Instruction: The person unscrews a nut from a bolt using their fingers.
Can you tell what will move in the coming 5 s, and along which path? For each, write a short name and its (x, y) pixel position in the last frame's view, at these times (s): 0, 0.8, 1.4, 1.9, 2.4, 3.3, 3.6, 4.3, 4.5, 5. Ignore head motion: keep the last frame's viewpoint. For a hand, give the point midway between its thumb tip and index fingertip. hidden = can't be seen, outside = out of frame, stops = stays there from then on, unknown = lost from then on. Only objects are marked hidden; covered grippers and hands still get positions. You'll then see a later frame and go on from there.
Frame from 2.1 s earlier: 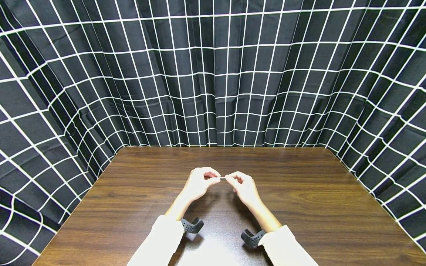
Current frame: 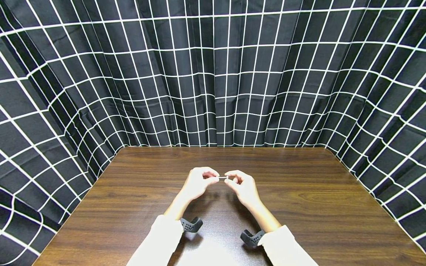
thin silver bolt: (222, 177) (222, 178) (222, 177) (222, 178) (223, 179) (222, 178) (222, 179) (218, 190) (216, 193) (213, 193)
small metal nut: (228, 177) (226, 178) (226, 177) hidden hidden (227, 178) (229, 179) (230, 189) (231, 191) (230, 192)
left hand: (222, 178) (222, 179) (222, 178) (223, 179) (224, 179) (222, 179) (222, 180) (218, 189) (216, 192) (214, 193)
right hand: (230, 179) (230, 179) (231, 179) (230, 179) (232, 181) (231, 180) (231, 181) (234, 189) (235, 192) (233, 194)

